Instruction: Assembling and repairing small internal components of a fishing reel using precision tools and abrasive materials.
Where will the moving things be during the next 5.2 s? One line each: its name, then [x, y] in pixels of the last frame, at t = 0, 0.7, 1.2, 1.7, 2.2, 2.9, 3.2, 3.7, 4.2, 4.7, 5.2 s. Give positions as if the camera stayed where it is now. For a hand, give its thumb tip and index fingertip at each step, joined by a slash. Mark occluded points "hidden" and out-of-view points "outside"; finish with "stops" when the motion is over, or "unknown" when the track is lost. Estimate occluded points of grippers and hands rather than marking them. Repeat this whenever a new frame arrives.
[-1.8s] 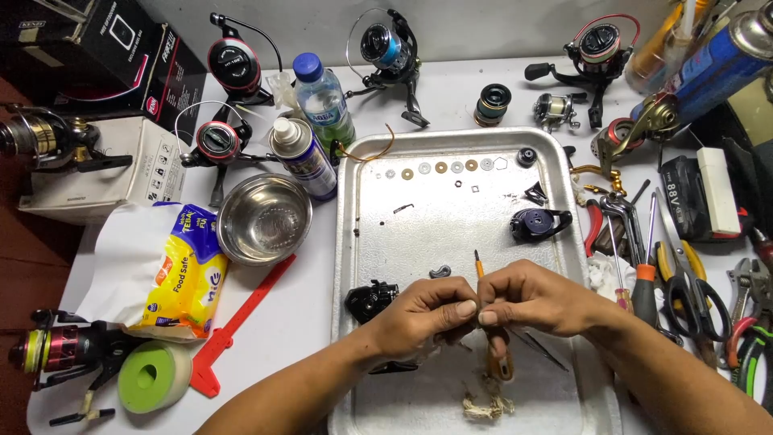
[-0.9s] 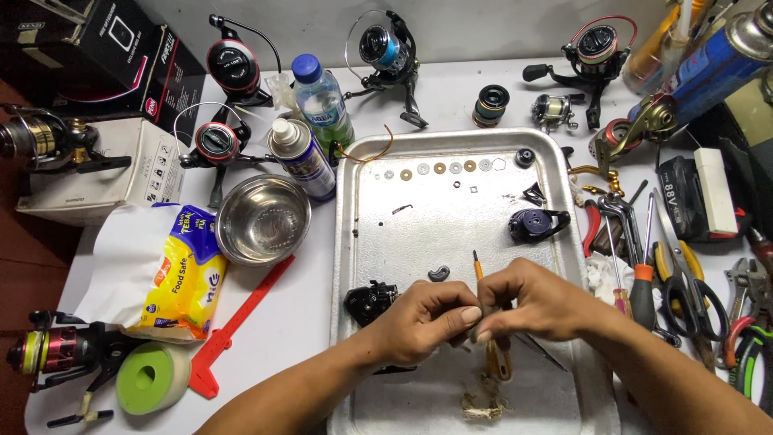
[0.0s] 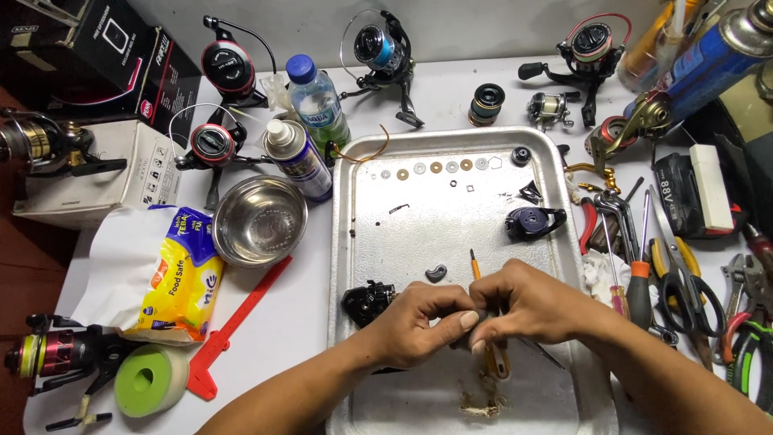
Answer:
thin bent metal wire: [471, 321] [471, 308] [470, 302] [471, 298] [467, 302] [462, 287] [460, 285] [460, 294] stops
small piece of sandpaper: [466, 338] [498, 289] [476, 306] [479, 304] [472, 306] [489, 270] [468, 291] [462, 300] [468, 303] [491, 265] [478, 296]
left hand: [474, 319]/[475, 332] [458, 298]/[460, 308] [459, 302]/[468, 305] [462, 294]/[473, 301] [463, 296]/[472, 303] [449, 283]/[456, 292] [450, 280]/[459, 291] [456, 287]/[463, 300] [461, 290]/[467, 304] [444, 283]/[450, 295] [453, 295]/[449, 310]
right hand: [472, 342]/[488, 333] [497, 278]/[503, 296] [477, 300]/[485, 310] [479, 301]/[482, 312] [472, 303]/[478, 319] [490, 260]/[483, 264] [471, 286]/[467, 281] [466, 294]/[471, 310] [469, 304]/[475, 321] [497, 262]/[483, 276] [476, 301]/[487, 314]

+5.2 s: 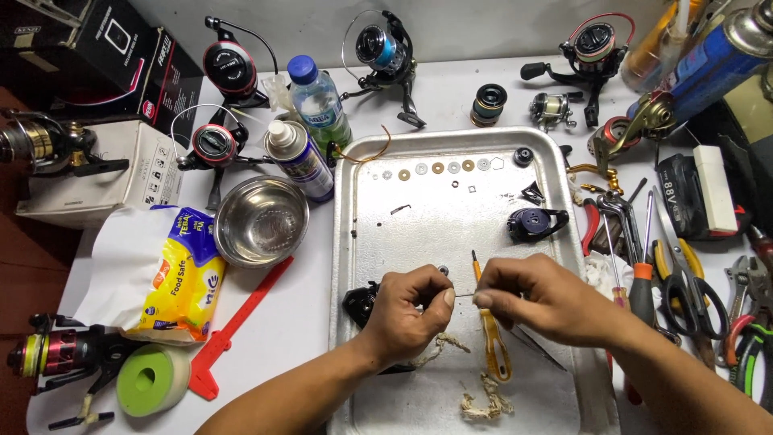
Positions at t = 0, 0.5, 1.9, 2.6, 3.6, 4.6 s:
thin bent metal wire: [464, 295] [465, 310] [459, 271] [467, 285] [475, 303] [474, 300]
small piece of sandpaper: [478, 297] [470, 317] [465, 262] [472, 277] [483, 296] [483, 298]
left hand: [453, 296]/[450, 311] [461, 302]/[458, 317] [460, 280]/[461, 292] [473, 291]/[468, 303] [476, 313]/[471, 320] [469, 305]/[471, 312]
right hand: [477, 302]/[487, 315] [470, 327]/[479, 330] [475, 266]/[461, 259] [475, 281]/[470, 281] [485, 304]/[490, 305] [487, 303]/[489, 304]

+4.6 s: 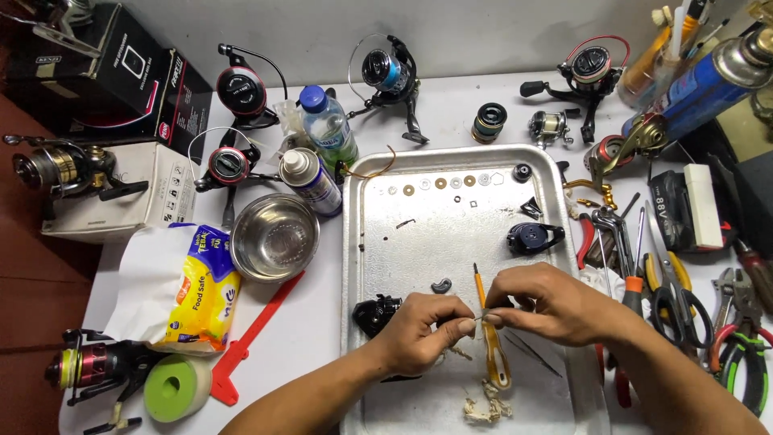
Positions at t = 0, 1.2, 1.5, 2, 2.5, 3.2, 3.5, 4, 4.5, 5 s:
thin bent metal wire: [477, 319] [476, 312] [474, 323] [472, 315] [469, 299] [462, 259] [470, 248] [472, 249] stops
small piece of sandpaper: [486, 315] [498, 295] [480, 316] [481, 312] [500, 285] [468, 255] [479, 246] [480, 248] [475, 250] [483, 250]
left hand: [473, 324]/[474, 330] [466, 317]/[463, 327] [472, 329]/[468, 338] [464, 315]/[462, 327] [457, 299]/[450, 319] [460, 254]/[455, 280] [460, 247]/[459, 271] [464, 247]/[455, 270] [467, 248]/[457, 272] [472, 250]/[459, 276]
right hand: [489, 321]/[491, 321] [505, 306]/[492, 300] [483, 329]/[493, 333] [484, 315]/[485, 323] [510, 290]/[497, 295] [470, 266]/[478, 254] [484, 244]/[478, 244] [482, 253]/[483, 252] [477, 256]/[487, 254] [484, 257]/[490, 260]

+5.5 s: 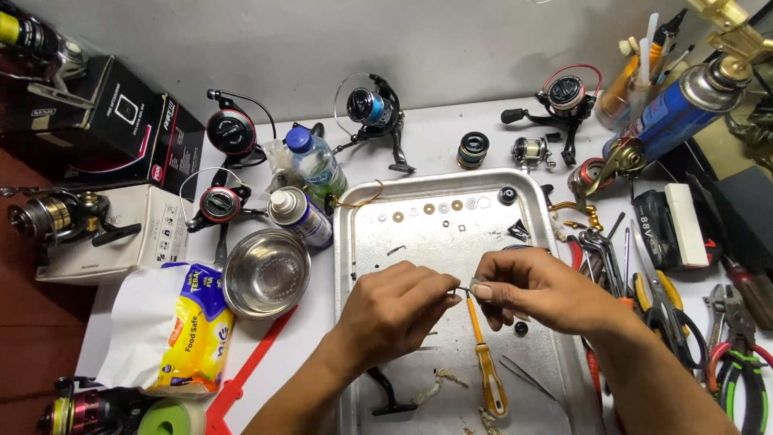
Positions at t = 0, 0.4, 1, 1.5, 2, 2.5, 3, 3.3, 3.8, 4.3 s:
small piece of sandpaper: [475, 288] [464, 285] [467, 300] [477, 322] [473, 342] [478, 332] [490, 282] [487, 275] [467, 268] [467, 267]
left hand: [454, 298]/[453, 285] [445, 286]/[450, 288] [448, 299]/[454, 305] [450, 303]/[463, 316] [465, 316]/[465, 326] [455, 304]/[463, 321] [461, 297]/[453, 303] [454, 291]/[454, 300] [449, 287]/[451, 294] [460, 292]/[454, 295]
right hand: [474, 291]/[483, 306] [464, 292]/[476, 307] [465, 314]/[481, 318] [477, 333]/[493, 335] [471, 355]/[468, 347] [475, 342]/[480, 343] [466, 298]/[481, 305] [463, 288]/[477, 295] [466, 270]/[468, 277] [465, 270]/[471, 275]

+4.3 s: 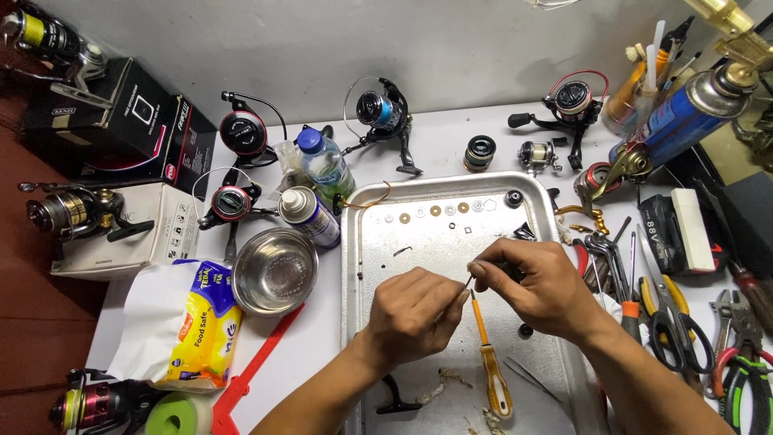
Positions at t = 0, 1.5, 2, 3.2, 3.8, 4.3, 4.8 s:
right hand: [471, 270]/[476, 276] [469, 279]/[475, 267] [484, 262]/[486, 254] [467, 270]/[472, 265] [471, 265]/[473, 268] [470, 266]/[472, 269] [464, 275]/[468, 267]

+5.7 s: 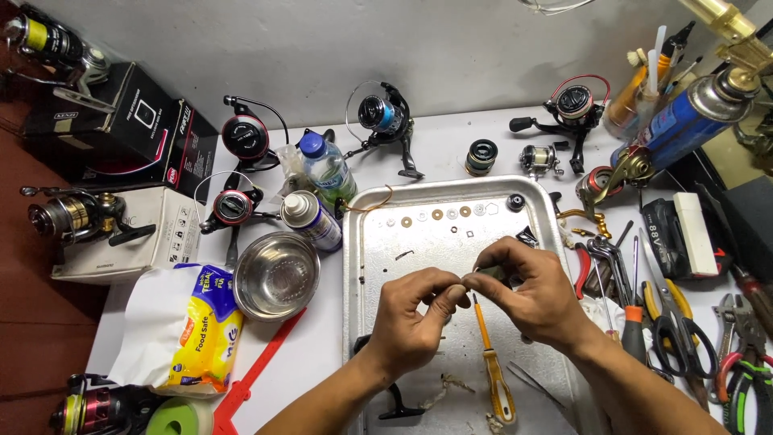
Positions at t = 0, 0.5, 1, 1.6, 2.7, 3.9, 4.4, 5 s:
thin bent metal wire: [466, 288] hidden hidden [465, 262] [467, 285] stops
small piece of sandpaper: [488, 273] [489, 279] [473, 273] [508, 268] [467, 275] [467, 271] stops
right hand: [467, 282]/[480, 276] [467, 283]/[484, 278] [469, 279]/[484, 277] [509, 253]/[488, 240] [472, 278]/[474, 273] [469, 275]/[475, 273] [466, 280]/[468, 273] [465, 273]/[471, 272]

